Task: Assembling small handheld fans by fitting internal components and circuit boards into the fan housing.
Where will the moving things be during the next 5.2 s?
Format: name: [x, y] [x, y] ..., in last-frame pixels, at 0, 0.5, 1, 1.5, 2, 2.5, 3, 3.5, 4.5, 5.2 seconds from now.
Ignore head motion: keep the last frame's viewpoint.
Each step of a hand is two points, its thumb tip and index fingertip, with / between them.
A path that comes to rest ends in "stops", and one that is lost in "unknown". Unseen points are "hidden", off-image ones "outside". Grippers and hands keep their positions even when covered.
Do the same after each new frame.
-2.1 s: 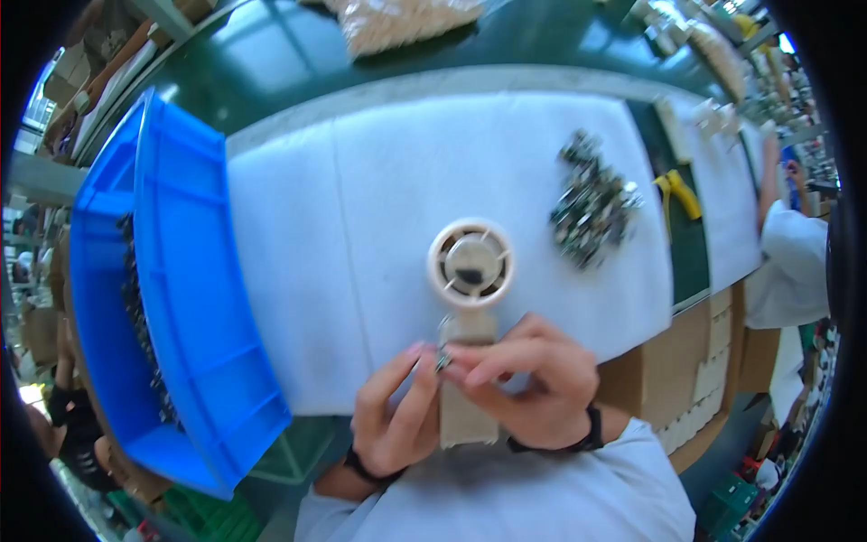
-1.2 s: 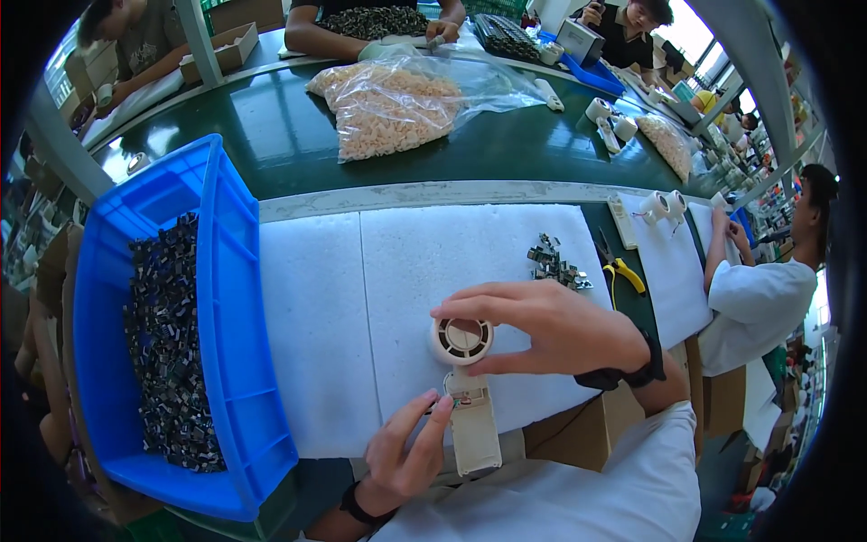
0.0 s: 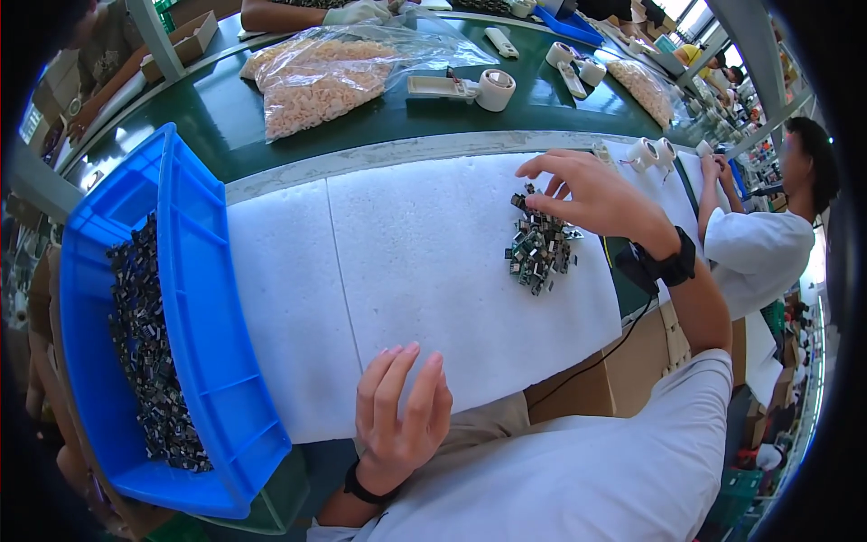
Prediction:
cream handheld fan housing: [565, 68] [565, 68] [565, 68] [565, 68] [542, 63] [516, 110] [491, 317] [461, 326] [458, 323] [462, 335]
small green circuit board: hidden [526, 197] [493, 242] [408, 385] [445, 380] [467, 382] [463, 413] [483, 429] [468, 414] [436, 365]
left hand: [430, 378]/[433, 359] [431, 378]/[436, 361] [433, 380]/[418, 352] [422, 388]/[391, 373] [452, 380]/[432, 370] [471, 379]/[464, 365] [468, 406]/[459, 379] [477, 433]/[478, 410] [463, 414]/[462, 393] [420, 375]/[421, 341]
right hand: [530, 202]/[527, 184] [539, 194]/[525, 179] [514, 244]/[492, 221] [459, 269]/[442, 252] [550, 82]/[556, 95] [579, 155]/[573, 172] [510, 418]/[516, 403] [478, 361]/[459, 354] [458, 351]/[455, 338] [464, 359]/[461, 351]

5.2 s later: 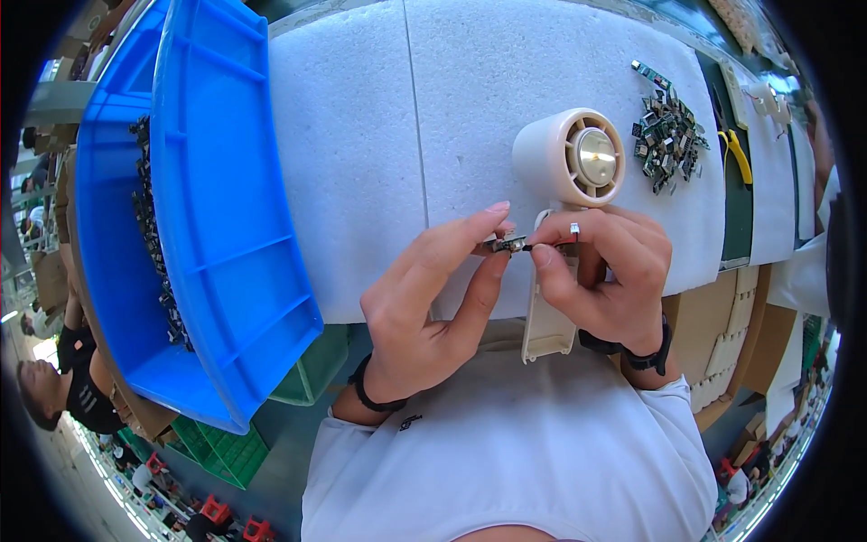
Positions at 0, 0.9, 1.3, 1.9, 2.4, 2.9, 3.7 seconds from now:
cream handheld fan housing: [564, 213] [570, 212] [559, 206] [565, 218] [553, 226] stops
small green circuit board: [508, 245] [521, 274] [520, 273] [509, 254] [513, 243] [516, 249] [524, 261]
left hand: [486, 253]/[497, 209] [490, 290]/[516, 259] [490, 289]/[516, 257] [489, 273]/[502, 237] [490, 265]/[501, 229] [491, 269]/[502, 235] [489, 268]/[512, 243]
right hand: [545, 245]/[544, 235] [542, 283]/[555, 262] [539, 281]/[548, 257] [554, 266]/[549, 243] [566, 248]/[569, 229] [562, 255]/[561, 243] [550, 257]/[545, 250]

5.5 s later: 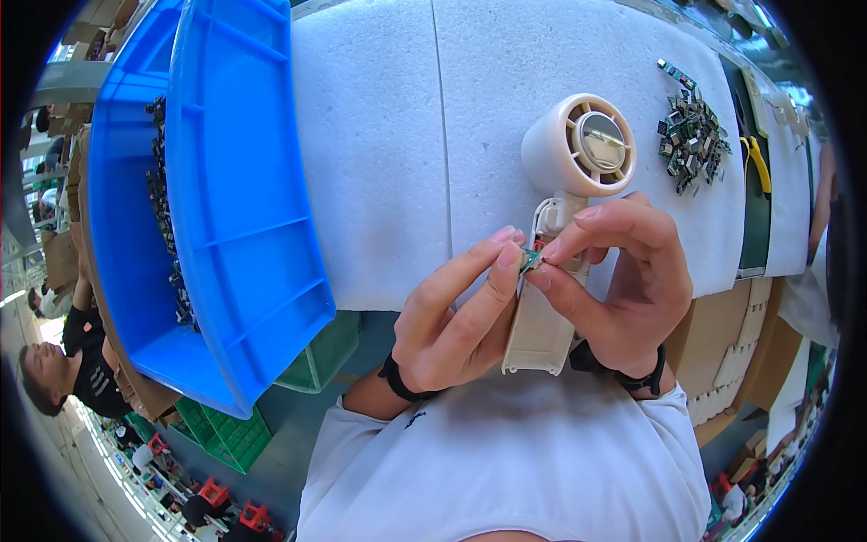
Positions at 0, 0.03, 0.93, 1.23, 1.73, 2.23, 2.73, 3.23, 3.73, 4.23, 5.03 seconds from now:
cream handheld fan housing: [565, 211] [564, 211] [579, 199] [577, 186] [552, 96] outside stops
small green circuit board: [530, 259] [529, 258] [535, 252] [506, 241] [502, 124] outside stops
left hand: [512, 265]/[515, 245] [513, 267]/[515, 246] [489, 274]/[506, 251] [486, 261]/[497, 235] [502, 258]/[491, 225] [506, 263]/[501, 241] [511, 262]/[523, 249] [513, 269]/[526, 251] [515, 269]/[528, 251] [513, 272]/[527, 256] [504, 274]/[525, 262]
right hand: [534, 273]/[576, 222] [535, 274]/[576, 222] [549, 270]/[556, 241] [544, 212]/[529, 146] [595, 82]/[559, 31] outside outside outside unknown

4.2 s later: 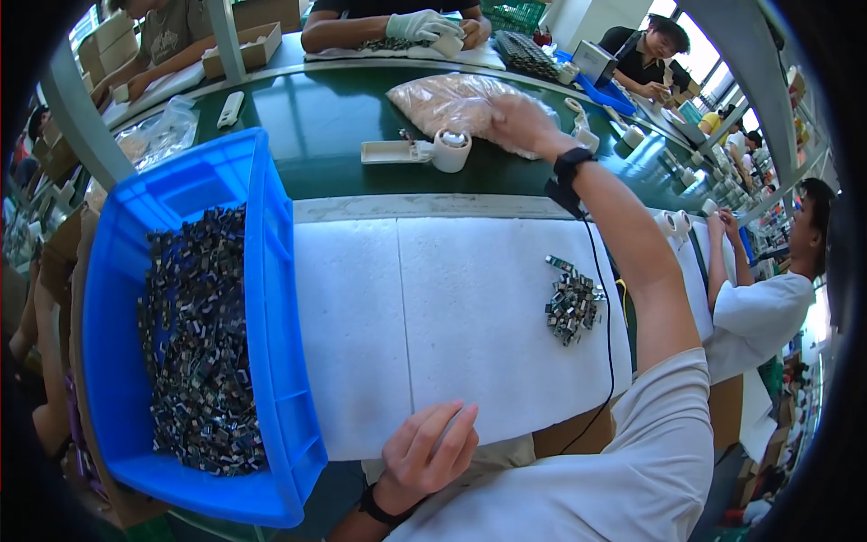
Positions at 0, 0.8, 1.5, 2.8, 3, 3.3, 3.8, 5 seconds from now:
clear bag of beige plastic parts: [463, 108] [476, 111] [459, 112] [391, 84] [406, 89] [417, 113] [408, 116] [370, 105]
left hand: [461, 423]/[472, 410] [454, 426]/[470, 415] [453, 425]/[470, 413] [474, 436]/[477, 420] [474, 438]/[476, 422] [474, 434]/[478, 422] [467, 431]/[476, 420] [564, 372]/[562, 324]
right hand: [494, 122]/[494, 90] [512, 193]/[508, 154] [535, 117]/[544, 134] outside [498, 0]/[485, 5] [525, 87]/[523, 103] [514, 132]/[521, 146] [656, 211]/[671, 200]

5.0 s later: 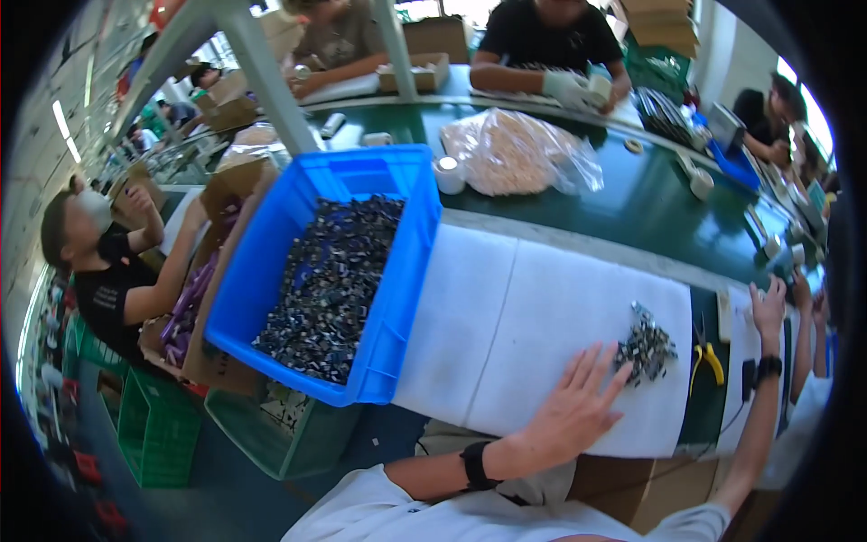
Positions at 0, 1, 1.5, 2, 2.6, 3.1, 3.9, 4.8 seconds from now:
cream handheld fan housing: [695, 176] [695, 176] [684, 162] [672, 163] [671, 203] [630, 363] [561, 360] [561, 358]
small green circuit board: hidden hidden hidden hidden [624, 372] [546, 364] [521, 381] [509, 369]
left hand: [618, 410]/[628, 362] [610, 416]/[617, 383] [613, 409]/[624, 382] [618, 400]/[627, 382] [616, 392]/[628, 375] [542, 381]/[551, 360] [502, 392]/[513, 376] [504, 384]/[510, 355]
right hand: [760, 288]/[776, 278] [683, 282]/[671, 249] [670, 172]/[681, 161] [662, 172]/[683, 156] [690, 240]/[689, 199] [665, 383]/[656, 344] [546, 402]/[533, 375] [541, 380]/[539, 364]

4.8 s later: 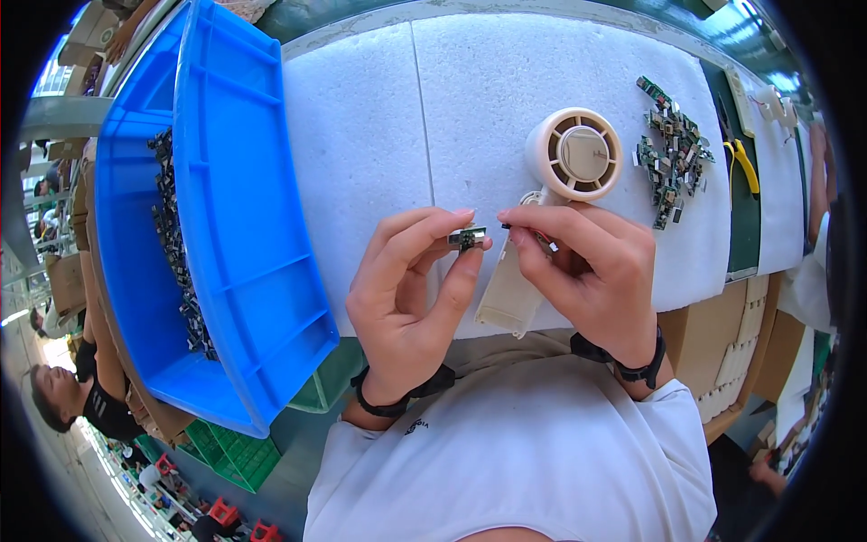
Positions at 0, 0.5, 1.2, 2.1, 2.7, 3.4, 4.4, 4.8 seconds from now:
cream handheld fan housing: [553, 207] [566, 214] [577, 220] [575, 217] [575, 221] [588, 238] [594, 248] [580, 247]
small green circuit board: [467, 238] [478, 240] [492, 240] [497, 240] [462, 240] [506, 262] [522, 290] [515, 271]
left hand: [469, 262]/[459, 216] [478, 260]/[464, 215] [485, 263]/[485, 223] [491, 261]/[485, 226] [467, 257]/[456, 222] [485, 276]/[493, 247] [499, 306]/[518, 282] [494, 290]/[505, 255]
right hand: [526, 234]/[514, 214] [526, 245]/[523, 227] [530, 257]/[534, 239] [532, 252]/[538, 234] [521, 246]/[521, 233] [534, 263]/[535, 255] [540, 301]/[543, 279] [551, 300]/[558, 275]

